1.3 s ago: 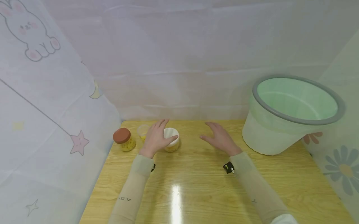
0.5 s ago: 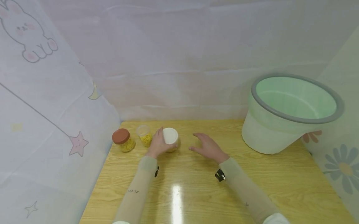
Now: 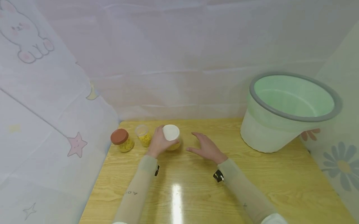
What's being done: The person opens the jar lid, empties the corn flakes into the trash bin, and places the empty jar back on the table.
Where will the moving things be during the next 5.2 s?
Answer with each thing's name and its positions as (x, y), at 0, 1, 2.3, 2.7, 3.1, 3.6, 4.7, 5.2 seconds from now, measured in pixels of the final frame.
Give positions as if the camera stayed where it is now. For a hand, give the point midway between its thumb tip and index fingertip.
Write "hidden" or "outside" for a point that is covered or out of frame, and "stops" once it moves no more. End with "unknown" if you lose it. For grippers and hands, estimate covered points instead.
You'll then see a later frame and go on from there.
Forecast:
clear plastic jar: (173, 142) (187, 141) (190, 144) (190, 143) (190, 143) (189, 142) stops
white jar lid: (171, 132) (184, 129) stops
left hand: (175, 134) (189, 131) (193, 133) (193, 132) (194, 132) (193, 130) (190, 123) (190, 125)

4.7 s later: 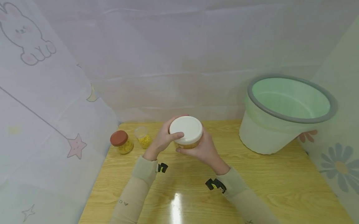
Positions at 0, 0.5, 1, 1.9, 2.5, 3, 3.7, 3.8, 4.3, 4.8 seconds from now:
clear plastic jar: (187, 143) (188, 143) (196, 136) (191, 142) (198, 137) (195, 140) (196, 139) (198, 138) (197, 140) (192, 143)
white jar lid: (186, 129) (187, 129) (195, 123) (189, 128) (198, 124) (193, 127) (196, 126) (197, 125) (196, 126) (190, 130)
left hand: (190, 123) (190, 125) (191, 128) (192, 130) (189, 129) (192, 128) (193, 132) (192, 132) (190, 130) (193, 133)
right hand: (187, 136) (187, 135) (196, 130) (190, 136) (198, 131) (194, 134) (197, 133) (198, 132) (196, 134) (192, 137)

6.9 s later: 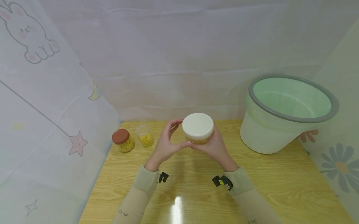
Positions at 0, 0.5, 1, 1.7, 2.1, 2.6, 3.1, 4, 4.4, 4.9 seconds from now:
clear plastic jar: (199, 139) (194, 142) (195, 142) (197, 141) (194, 144) (197, 144) (196, 140) (209, 133) (221, 129) (242, 123)
white jar lid: (198, 126) (192, 129) (194, 129) (196, 128) (192, 131) (193, 133) (188, 123) (180, 120) (182, 123) (185, 123)
left hand: (190, 131) (193, 130) (195, 131) (192, 130) (197, 131) (200, 133) (196, 124) (188, 121) (186, 124) (189, 124)
right hand: (198, 132) (194, 136) (195, 135) (197, 135) (193, 138) (193, 139) (193, 140) (210, 135) (221, 131) (244, 126)

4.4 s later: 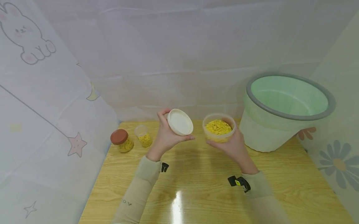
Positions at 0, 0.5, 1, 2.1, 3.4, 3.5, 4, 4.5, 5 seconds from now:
clear plastic jar: (219, 128) (240, 122) (265, 116) (323, 105) (327, 102) stops
white jar lid: (180, 122) (184, 123) (188, 125) (202, 137) (205, 142) (205, 141) (207, 140) stops
left hand: (185, 123) (188, 123) (192, 125) (207, 137) (206, 143) (207, 143) (204, 142) (206, 142) (207, 144)
right hand: (219, 130) (242, 125) (266, 118) (324, 104) (331, 99) (330, 100) (335, 99) (339, 99) (335, 99)

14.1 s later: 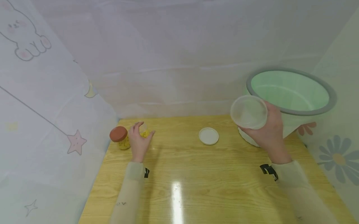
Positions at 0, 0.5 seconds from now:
clear plastic jar: (249, 113) (238, 123)
right hand: (255, 115) (243, 125)

